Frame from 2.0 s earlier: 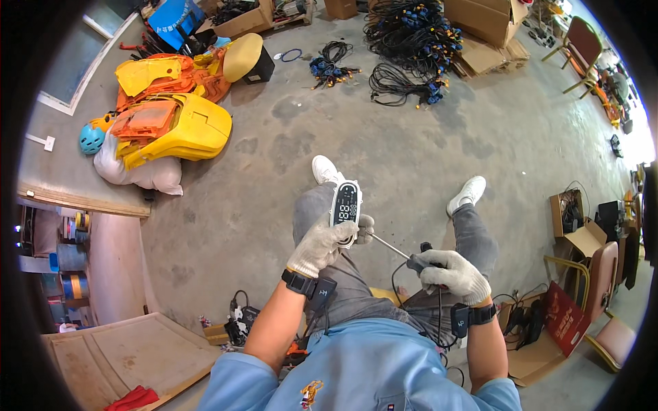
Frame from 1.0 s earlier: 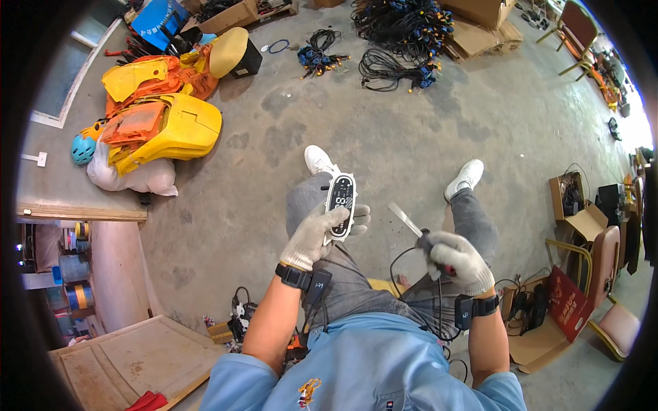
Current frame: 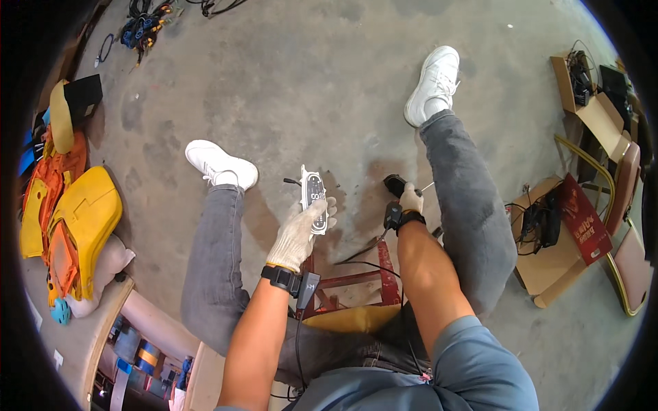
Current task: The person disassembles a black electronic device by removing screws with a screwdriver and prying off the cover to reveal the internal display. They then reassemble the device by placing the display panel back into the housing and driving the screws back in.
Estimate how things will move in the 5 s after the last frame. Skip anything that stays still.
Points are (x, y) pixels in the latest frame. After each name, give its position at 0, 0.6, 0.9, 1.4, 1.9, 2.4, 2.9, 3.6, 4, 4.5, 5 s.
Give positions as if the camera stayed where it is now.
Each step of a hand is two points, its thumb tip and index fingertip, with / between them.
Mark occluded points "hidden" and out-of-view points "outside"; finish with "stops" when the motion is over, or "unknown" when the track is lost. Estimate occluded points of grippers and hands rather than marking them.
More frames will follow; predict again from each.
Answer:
white oval display unit with short cable: (314, 198) (289, 195) (297, 195) (306, 202) (304, 198) (264, 266) (289, 323) (319, 386) (320, 384) (360, 388) hidden
screwdriver with black and red handle: (422, 191) (417, 196) (420, 199) (416, 199) (414, 191) (400, 207) (356, 342) (376, 375) (396, 371) (415, 370) (420, 376)
black oval cover: (396, 186) (384, 199) (390, 199) (384, 203) (385, 202) (357, 239) (315, 349) (328, 377) (329, 376) (363, 380) (361, 386)
left hand: (322, 200)/(323, 197) (297, 196)/(299, 188) (303, 196)/(306, 188) (313, 204)/(315, 196) (304, 200)/(314, 194) (227, 265)/(267, 246) (267, 332)/(301, 300) outside/(335, 356) (342, 405)/(342, 360) (377, 407)/(386, 365) (373, 407)/(383, 365)
right hand: (407, 182)/(403, 188) (390, 200)/(394, 199) (406, 187)/(414, 200) (395, 189)/(392, 196) (393, 192)/(390, 197) (373, 230)/(371, 206) (330, 362)/(314, 329) (344, 384)/(343, 361) (360, 389)/(358, 350) (389, 386)/(376, 361) (390, 397)/(377, 375)

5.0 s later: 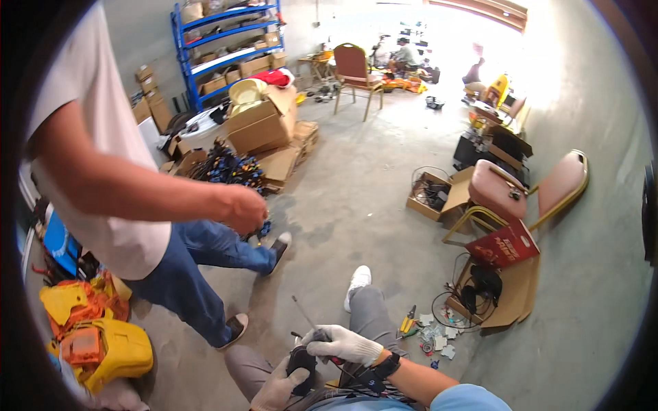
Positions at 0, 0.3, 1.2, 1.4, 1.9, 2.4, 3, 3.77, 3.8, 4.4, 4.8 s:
screwdriver with black and red handle: (317, 331) (313, 331) (303, 323) (297, 329) (297, 331) (325, 316) (339, 341) (342, 341) (342, 341) (310, 328) (305, 340)
black oval cover: (301, 369) (301, 362) (279, 352) (290, 354) (291, 356) (264, 352) (256, 345) (257, 349) (257, 349) (254, 340) (254, 336)
left hand: (306, 369)/(310, 351) (310, 366)/(309, 344) (285, 354)/(288, 342) (295, 355)/(299, 343) (293, 352)/(293, 335) (265, 349)/(267, 341) (263, 343)/(261, 332) (267, 348)/(262, 337) (267, 349)/(262, 337) (261, 338)/(254, 328) (262, 335)/(255, 322)
right hand: (308, 349)/(301, 345) (306, 346)/(301, 339) (294, 335)/(296, 329) (287, 342)/(287, 335) (289, 345)/(290, 341) (317, 326)/(321, 327) (336, 341)/(337, 344) (340, 344)/(341, 346) (339, 344)/(341, 346) (313, 331)/(312, 324) (312, 348)/(308, 336)

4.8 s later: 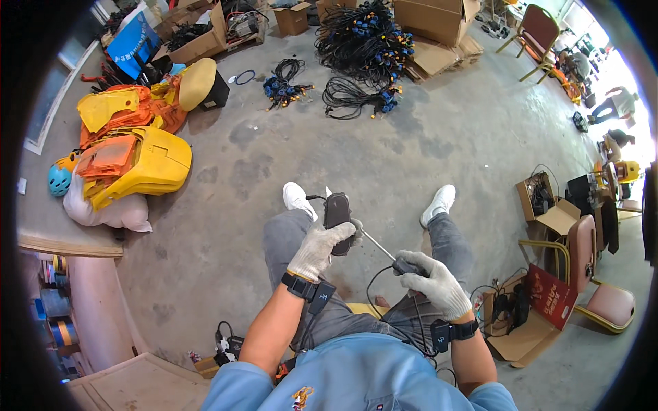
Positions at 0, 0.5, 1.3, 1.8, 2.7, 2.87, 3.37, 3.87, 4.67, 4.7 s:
black oval cover: (338, 222) (338, 226) (338, 226) (340, 225) (340, 230) (339, 232) stops
left hand: (352, 228)/(347, 205) (351, 231)/(348, 207) (353, 232)/(349, 205) (358, 234)/(354, 202) (357, 243)/(354, 209) (356, 245)/(352, 214) (352, 244)/(347, 214) (350, 247)/(347, 218) stops

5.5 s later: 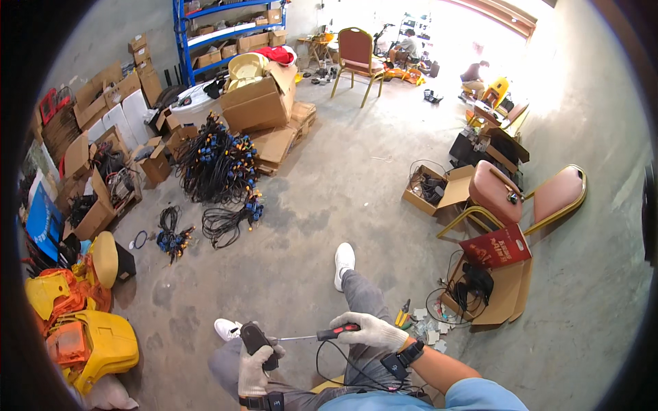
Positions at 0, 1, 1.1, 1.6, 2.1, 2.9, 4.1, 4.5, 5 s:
screwdriver with black and red handle: (323, 335) (322, 320) (321, 320) (322, 320) (324, 318) (313, 325) (319, 320) stops
black oval cover: (258, 345) (268, 336) (268, 335) (270, 336) (274, 338) (264, 342) stops
left hand: (269, 349)/(256, 327) (283, 344)/(266, 321) (283, 345)/(264, 320) (282, 344)/(260, 318) (283, 347)/(264, 321) (275, 350)/(258, 326) stops
right hand: (340, 338)/(333, 326) (344, 328)/(339, 313) (343, 329)/(339, 313) (345, 329)/(339, 312) (347, 318)/(345, 302) (333, 326)/(339, 310) (344, 322)/(344, 301) stops

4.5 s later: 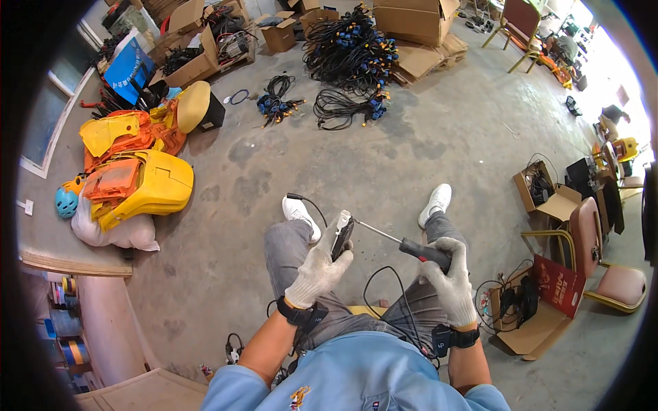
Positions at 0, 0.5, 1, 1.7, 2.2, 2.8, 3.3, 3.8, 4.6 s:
white oval display unit with short cable: (339, 235) (338, 240) (338, 238) (340, 238) (340, 242) (342, 243) (336, 243) (319, 248) (320, 258)
screwdriver with black and red handle: (406, 245) (405, 247) (405, 245) (405, 247) (404, 249) (403, 252) (397, 255) (391, 233) (377, 250)
black oval cover: (343, 238) (343, 242) (343, 240) (344, 240) (345, 243) (346, 245) (341, 246) (324, 252) (322, 263)
left hand: (349, 254)/(341, 215) (348, 256)/(341, 218) (350, 255)/(342, 217) (350, 256)/(343, 218) (350, 259)/(344, 222) (350, 259)/(343, 221) (346, 260)/(338, 228) (331, 260)/(332, 238) (335, 269)/(337, 252)
right hand: (430, 260)/(437, 241) (432, 257)/(436, 241) (433, 254)/(437, 239) (435, 255)/(435, 243) (434, 257)/(430, 250) (422, 267)/(422, 256) (414, 269)/(412, 258) (397, 237)/(398, 236) (375, 250)/(383, 254)

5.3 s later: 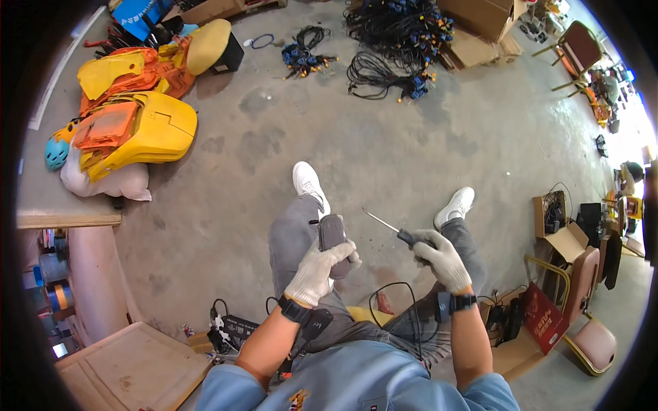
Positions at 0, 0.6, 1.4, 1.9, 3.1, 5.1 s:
white oval display unit with short cable: (329, 244) (345, 245) hidden hidden hidden (368, 259)
screwdriver with black and red handle: (404, 235) (425, 278) (419, 286) (431, 295) (437, 305) (440, 311)
black oval cover: (333, 245) (351, 248) (346, 245) (354, 244) (372, 248) (369, 260)
left hand: (349, 247)/(347, 234) (364, 253)/(361, 219) (364, 254)/(358, 212) (368, 257)/(366, 212) (387, 266)/(392, 221) (399, 294)/(385, 219)
right hand: (417, 247)/(412, 238) (440, 298)/(436, 277) (436, 304)/(434, 278) (444, 315)/(443, 290) (447, 326)/(450, 302) (453, 335)/(457, 310)

